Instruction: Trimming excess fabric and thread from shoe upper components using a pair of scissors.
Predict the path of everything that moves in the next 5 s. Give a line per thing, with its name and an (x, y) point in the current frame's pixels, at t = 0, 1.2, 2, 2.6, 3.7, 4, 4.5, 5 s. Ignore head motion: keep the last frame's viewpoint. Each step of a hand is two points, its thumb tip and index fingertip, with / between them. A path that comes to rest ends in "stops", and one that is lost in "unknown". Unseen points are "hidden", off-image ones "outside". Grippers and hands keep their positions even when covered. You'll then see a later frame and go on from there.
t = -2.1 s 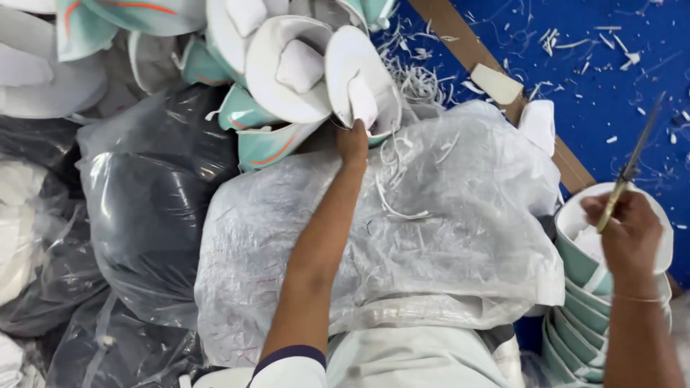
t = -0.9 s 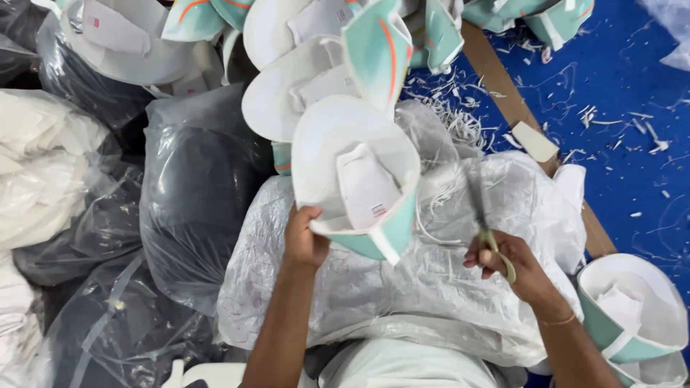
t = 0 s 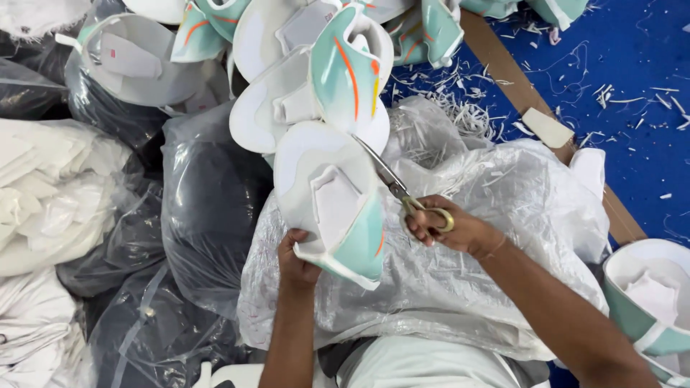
metal scissors with brass-coloured handles: (400, 192) (462, 230) (562, 232) (523, 271) (529, 264) (526, 263) (570, 266) (528, 264)
white and mint shoe upper with orange stripes: (329, 203) (342, 226) (492, 208) (494, 206) (494, 211) (492, 209) (502, 187) (495, 221)
left hand: (304, 233)/(318, 209) (362, 268)/(372, 247) (476, 230)/(488, 211) (488, 210)/(493, 206) (504, 206)/(502, 202) (465, 152)/(468, 141) (463, 203)/(463, 172) (456, 171)/(455, 176)
right hand: (421, 218)/(417, 231) (464, 258)/(465, 253) (535, 255)/(545, 262) (558, 289)/(528, 312) (568, 279)/(537, 302) (560, 281)/(537, 301) (592, 298)/(565, 307) (540, 280)/(527, 299)

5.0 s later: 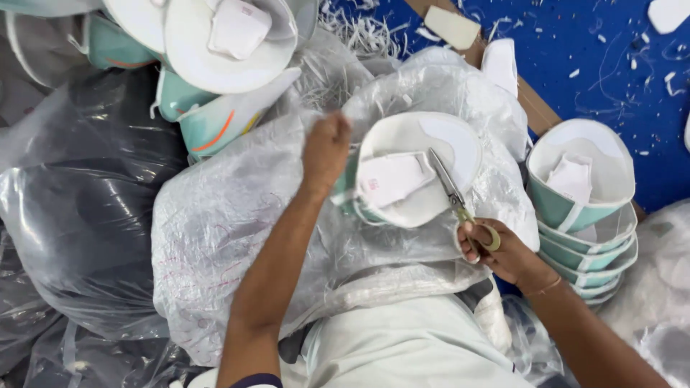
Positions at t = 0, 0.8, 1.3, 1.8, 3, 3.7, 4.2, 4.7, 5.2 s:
metal scissors with brass-coloured handles: (456, 202) (445, 211) (438, 198) (435, 200) (426, 195) (394, 185) (389, 182) (394, 184) (344, 175)
white and mint shoe upper with orange stripes: (413, 169) (409, 163) (413, 160) (407, 160) (394, 159) (390, 158) (387, 157) (384, 152) (384, 130)
left hand: (355, 125)/(358, 129) (404, 153)/(405, 150) (400, 145)/(402, 139) (350, 106)/(347, 98) (361, 151)/(366, 145) (356, 146)/(357, 144) (357, 145)/(355, 143) (311, 147)/(301, 160) (333, 180)/(337, 183)
right hand: (471, 218)/(463, 237) (472, 224)/(460, 248) (467, 202)/(451, 234) (459, 209)/(449, 232) (442, 210)/(439, 232) (421, 183)/(410, 217) (416, 181)/(405, 212) (415, 193)/(411, 217) (354, 203)/(368, 171)

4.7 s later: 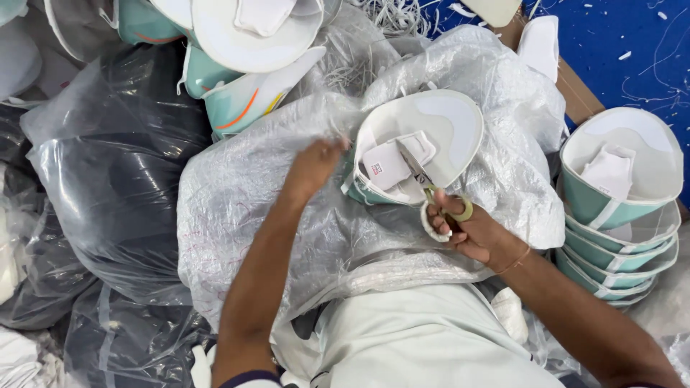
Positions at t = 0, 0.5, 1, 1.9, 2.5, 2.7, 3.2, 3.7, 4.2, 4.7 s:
metal scissors with brass-coloured handles: (423, 180) (373, 167) (502, 34) (422, 108) (384, 92) (382, 91) (441, 162) (397, 165) (420, 157) (458, 122)
white and mint shoe upper with orange stripes: (415, 147) (417, 124) (237, 108) (248, 123) (379, 172) (370, 197) (306, 229) (347, 234) (327, 270) (309, 266)
left hand: (343, 137)/(332, 149) (361, 171)/(365, 174) (291, 166)/(277, 134) (314, 211)/(319, 181) (341, 188)/(332, 177) (326, 171)/(294, 160) (284, 173)/(262, 154) (264, 171)/(247, 149) (249, 189)/(240, 163) (224, 184)/(226, 162)
right hand: (443, 191)/(438, 214) (381, 195)/(397, 165) (436, 99)/(455, 81) (382, 164)/(389, 143) (396, 144)/(385, 123) (365, 150)/(373, 142) (431, 186)/(451, 154) (417, 187)/(439, 154) (415, 218)/(424, 177) (441, 166)/(455, 156)

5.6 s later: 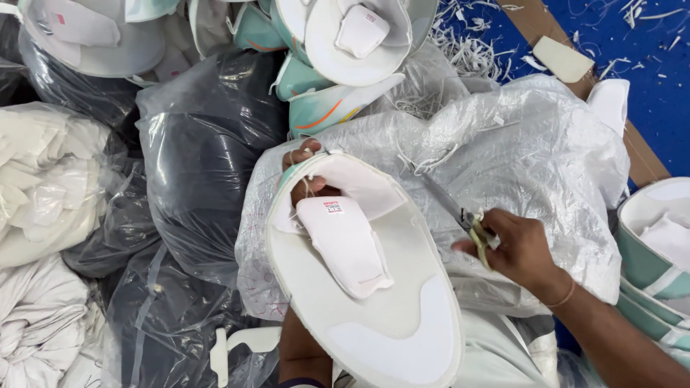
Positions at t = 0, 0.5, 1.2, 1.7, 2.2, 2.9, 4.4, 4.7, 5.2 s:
metal scissors with brass-coloured handles: (468, 220) (452, 206) (451, 197) (464, 201) (468, 198) (464, 204) (428, 204) (435, 202) (444, 194)
white and mint shoe upper with orange stripes: (364, 267) (366, 276) (391, 280) (384, 273) (383, 275) (336, 283) (339, 268) (341, 265) (333, 246)
left hand: (302, 204)/(307, 193) (308, 218)/(312, 207) (324, 230)/(330, 219) (327, 235)/(333, 223) (331, 235)/(339, 225) (362, 189)/(372, 177) (312, 220)/(317, 207) (305, 228)/(309, 214) (308, 229)/(309, 215)
right hand: (455, 250)/(487, 237) (460, 228)/(483, 221) (449, 226)/(489, 195) (465, 226)/(499, 200) (471, 214)/(499, 190) (482, 222)/(496, 211) (422, 243)/(455, 210) (434, 222)/(467, 223) (434, 219)/(465, 208)

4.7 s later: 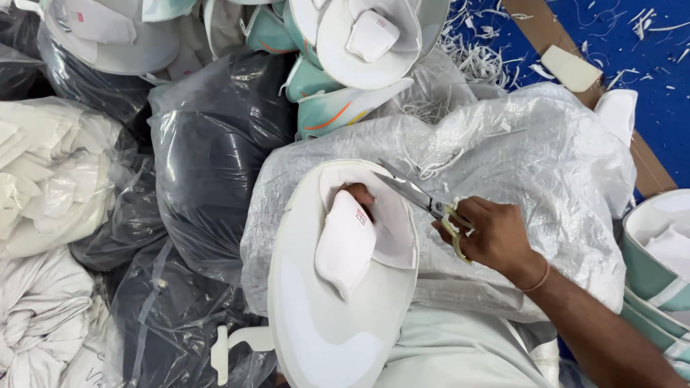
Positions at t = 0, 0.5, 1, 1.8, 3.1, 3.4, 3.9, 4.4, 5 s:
metal scissors with brass-coloured handles: (438, 208) (446, 201) (443, 195) (500, 170) (568, 134) (558, 125) (511, 187) (476, 218) (489, 219)
white and mint shoe upper with orange stripes: (343, 269) (335, 251) (350, 263) (348, 205) (442, 192) (427, 194) (375, 156) (377, 164) (361, 161)
left hand: (308, 232)/(312, 219) (312, 233)/(313, 219) (316, 235)/(315, 221) (333, 184)/(330, 168) (396, 252)/(367, 187) (368, 232)/(365, 180) (318, 188)/(334, 167) (325, 194)/(339, 175) (312, 197)/(325, 172)
right hand: (436, 228)/(469, 230) (436, 225)/(467, 215) (441, 215)/(478, 205) (480, 211)/(488, 206) (504, 185)/(510, 164) (514, 163)/(522, 171) (488, 230)/(500, 208) (458, 243)/(501, 220) (471, 236)/(497, 234)

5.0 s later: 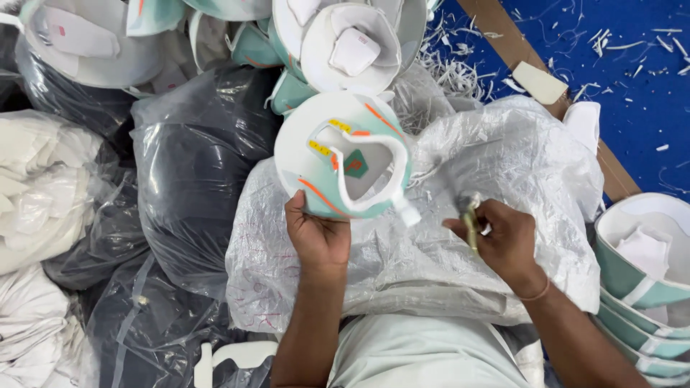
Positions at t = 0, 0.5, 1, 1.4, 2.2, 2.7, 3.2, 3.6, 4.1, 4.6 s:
metal scissors with brass-coloured handles: (469, 209) (512, 140) (490, 211) (493, 203) (453, 197) (451, 194) (453, 193) (473, 181) (435, 196) (437, 197)
white and mint shoe upper with orange stripes: (345, 156) (397, 173) (389, 167) (374, 239) (392, 234) (396, 236) (401, 238) (399, 242) (393, 269) (381, 274)
left hand: (298, 192)/(310, 167) (329, 193)/(349, 173) (374, 194)/(387, 188) (345, 186)/(346, 168) (326, 207)/(297, 178) (323, 210)/(290, 179) (320, 212)/(298, 184) (313, 207)/(294, 177) (314, 203)/(300, 175) (315, 238)/(309, 217)
right hand: (453, 226)/(477, 223) (453, 203)/(458, 167) (453, 232)/(462, 203) (477, 219)/(503, 201) (478, 210)/(491, 196) (476, 208)/(488, 191) (478, 209)/(488, 191) (463, 214)/(477, 205) (442, 216)/(471, 205) (435, 222)/(468, 209)

